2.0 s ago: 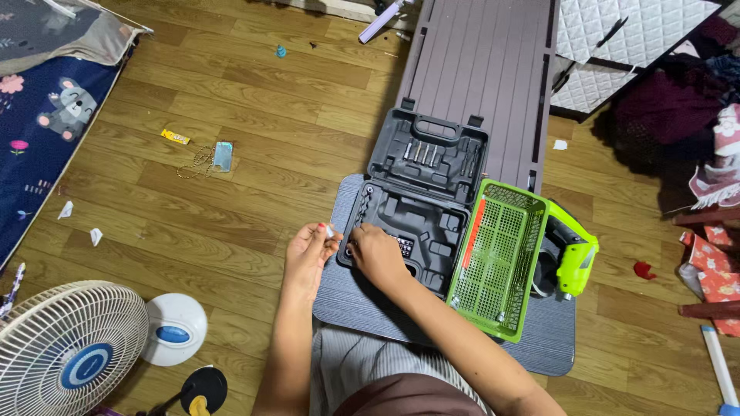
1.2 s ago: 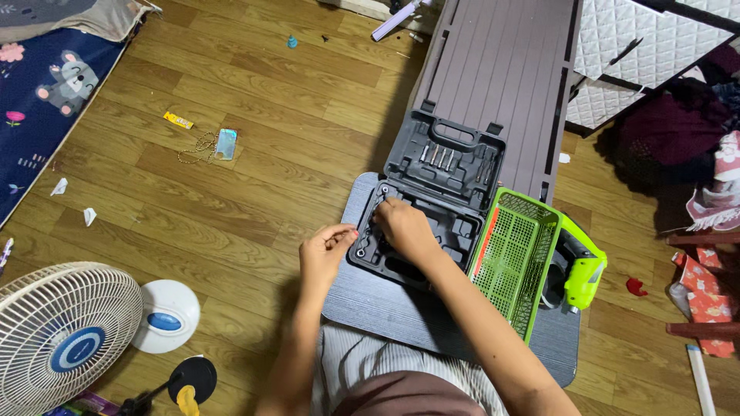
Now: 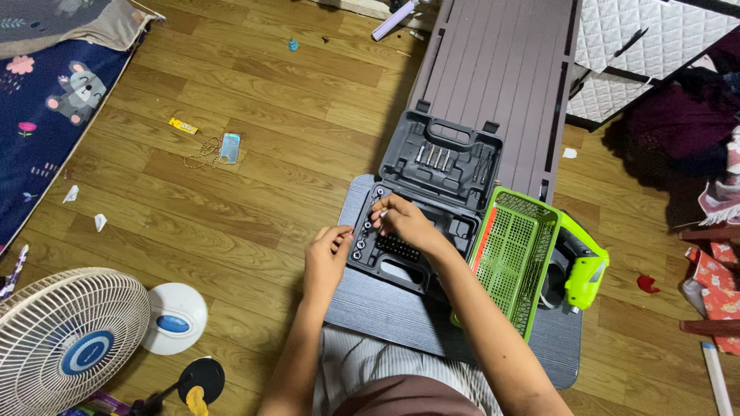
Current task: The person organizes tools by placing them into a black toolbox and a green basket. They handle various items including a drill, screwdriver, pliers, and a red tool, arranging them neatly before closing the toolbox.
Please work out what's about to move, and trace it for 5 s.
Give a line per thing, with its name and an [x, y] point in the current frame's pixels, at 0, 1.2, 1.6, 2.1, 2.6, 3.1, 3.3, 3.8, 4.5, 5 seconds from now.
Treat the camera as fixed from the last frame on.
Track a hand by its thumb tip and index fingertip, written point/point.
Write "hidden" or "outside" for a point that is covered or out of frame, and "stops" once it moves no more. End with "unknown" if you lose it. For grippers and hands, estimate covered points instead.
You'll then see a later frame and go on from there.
small silver metal socket: [461, 312] [461, 312] [461, 312] [471, 301] [481, 289] [491, 278] [468, 253] [416, 218] [342, 195] [344, 198]
left hand: [350, 236]/[351, 228] [366, 230]/[370, 221] [467, 286]/[472, 275] [460, 311]/[456, 311] [467, 314]/[466, 312] [489, 275]/[494, 269] [461, 248]/[468, 242] [408, 224]/[410, 218] [338, 203]/[337, 198] [339, 204]/[338, 199]
right hand: [383, 211]/[373, 211] [420, 241]/[415, 231] [533, 295]/[532, 279] [502, 334]/[503, 315] [505, 322]/[508, 310] [525, 290]/[524, 275] [496, 277]/[496, 263] [420, 233]/[426, 227] [372, 216]/[375, 209] [368, 217]/[370, 213]

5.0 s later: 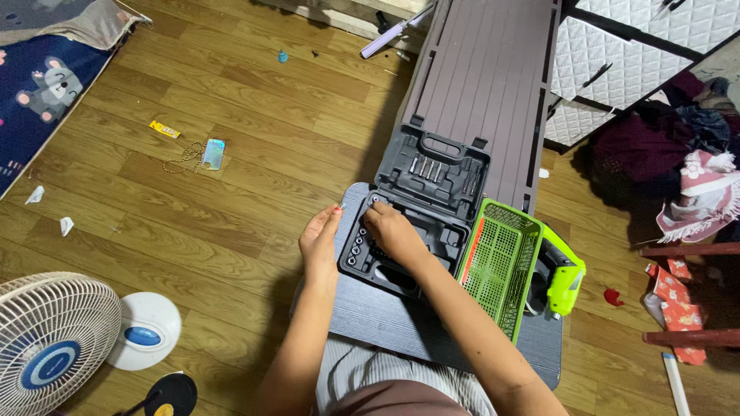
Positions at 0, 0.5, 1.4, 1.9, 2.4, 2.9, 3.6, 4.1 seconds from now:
small silver metal socket: [342, 207] [358, 212] hidden hidden hidden hidden hidden hidden
small silver metal socket: [498, 344] [498, 344] [498, 344] [498, 344] [498, 344] [498, 325] [498, 296] [396, 226]
left hand: [338, 212]/[336, 207] [353, 213]/[352, 208] [375, 224]/[376, 221] [404, 227]/[403, 214] [481, 296]/[488, 282] [482, 304]/[487, 293] [429, 268]/[431, 259] [380, 247]/[366, 219]
right hand: [366, 226]/[369, 222] [374, 235]/[368, 224] [402, 260]/[391, 249] [436, 265]/[428, 251] [534, 322]/[536, 310] [516, 337]/[523, 329] [498, 305]/[509, 300] [397, 227]/[402, 223]

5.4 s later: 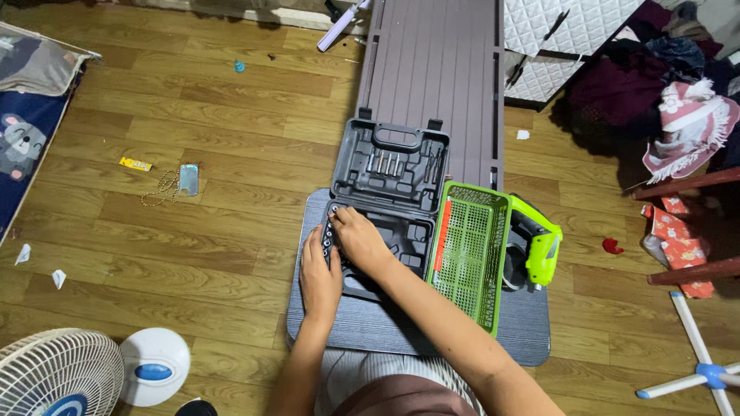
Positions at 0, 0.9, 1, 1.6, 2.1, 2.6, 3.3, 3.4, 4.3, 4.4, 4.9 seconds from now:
orange flexible screwdriver shaft: [443, 237] [443, 237] [446, 235] [464, 234] [461, 248] [452, 229] [400, 227] [396, 225] [386, 233] [386, 232] [394, 234]
left hand: [335, 247]/[319, 227] [412, 244]/[413, 220] [434, 251]/[438, 228] [424, 244]/[423, 224] [424, 229]/[424, 218] [401, 221]/[402, 222] [360, 214]/[373, 213] [360, 207]/[372, 205] [366, 196]/[382, 198] [367, 197]/[385, 199] [379, 204]/[398, 207]
right hand: [338, 239]/[332, 216] [448, 257]/[458, 243] [440, 256]/[456, 245] [465, 247]/[468, 243] [489, 268]/[484, 249] [511, 242]/[507, 235] [453, 252]/[448, 250] [448, 257]/[443, 254] [407, 284]/[407, 283] stops

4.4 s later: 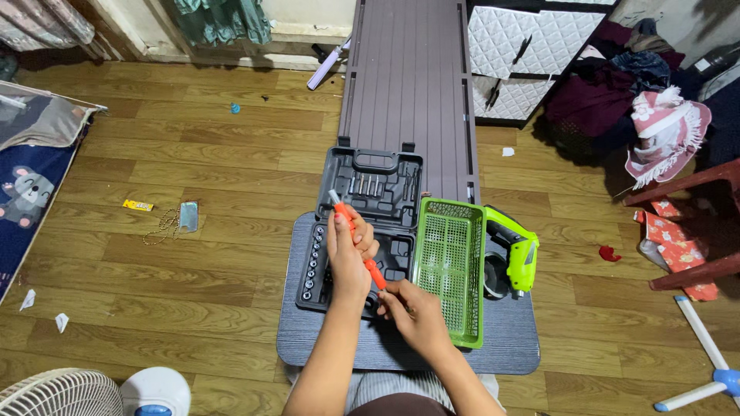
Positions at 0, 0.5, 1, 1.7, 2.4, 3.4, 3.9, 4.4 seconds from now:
orange flexible screwdriver shaft: [358, 246] [365, 247] [382, 243] [368, 212] [364, 209] [366, 215] stops
left hand: [337, 214]/[355, 215] [346, 219]/[365, 221] [384, 247]/[384, 233] [342, 215]/[335, 200] [333, 210]/[329, 205] [343, 230]/[355, 212] stops
right hand: [383, 295]/[383, 295] [388, 297]/[388, 296] [391, 250]/[386, 236] [409, 225]/[411, 214] [404, 214]/[404, 213] [385, 238]/[385, 220] stops

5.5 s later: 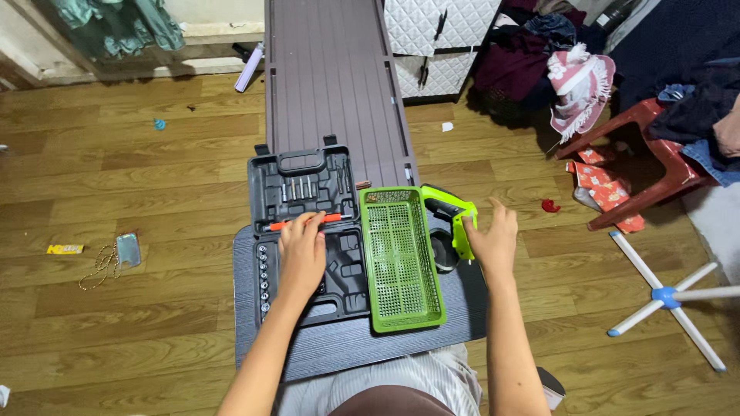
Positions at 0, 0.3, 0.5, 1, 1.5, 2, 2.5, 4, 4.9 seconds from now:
lime green cordless drill: [458, 217] [456, 212] [461, 209] [417, 212] [358, 226] [379, 229] [353, 242] [320, 258] [325, 261]
left hand: [322, 235]/[322, 216] [342, 241]/[346, 219] [340, 245]/[344, 224] [337, 235]/[355, 224] [353, 258]/[350, 233] [355, 263]/[351, 243] [313, 244]/[299, 221] [294, 268]/[287, 245] [261, 255]/[246, 236]
right hand: [464, 218]/[490, 199] [450, 230]/[476, 222] [456, 224]/[479, 223] [435, 234]/[437, 198] [384, 233]/[405, 186] [377, 236]/[363, 211] [359, 248]/[354, 220] [327, 267]/[335, 236] [427, 259]/[451, 252]

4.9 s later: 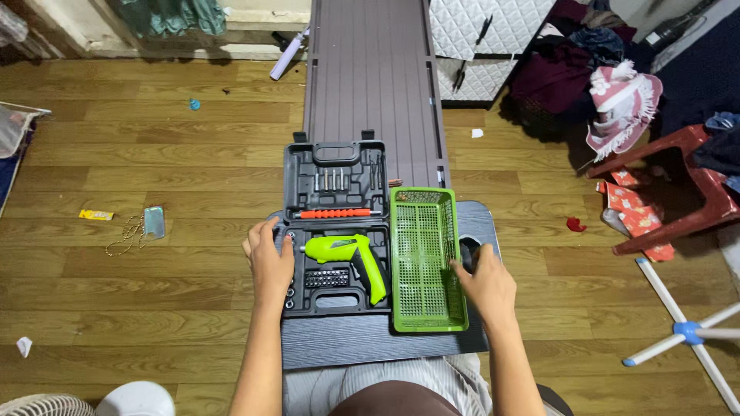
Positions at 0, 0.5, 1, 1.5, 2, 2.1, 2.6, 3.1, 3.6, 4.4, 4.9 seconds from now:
black plastic toolbox: [336, 226] [336, 226] [336, 226] [336, 226] [336, 226] [336, 226] [336, 226] [336, 226] [334, 227] [330, 244] [331, 269]
green plastic basket: [427, 259] [453, 240] [508, 223] [490, 227] [462, 242] [458, 242] [445, 249] [437, 247] stops
left hand: [289, 239]/[276, 219] [346, 229]/[343, 209] [452, 268]/[457, 266] [439, 275]/[448, 267] [399, 262]/[403, 250] [382, 255]/[385, 242] [332, 237]/[336, 225] [266, 191]/[274, 195] [265, 194]/[280, 193] [250, 221]/[273, 208] [264, 251]/[282, 235]
right hand: [452, 262]/[478, 258] [483, 259]/[483, 259] [530, 251]/[528, 251] [513, 251]/[512, 253] [489, 255]/[497, 251] [485, 256]/[495, 252] [464, 261]/[486, 258] [390, 182]/[403, 164] [389, 188]/[401, 158] [394, 215]/[397, 192] [400, 263]/[384, 234]

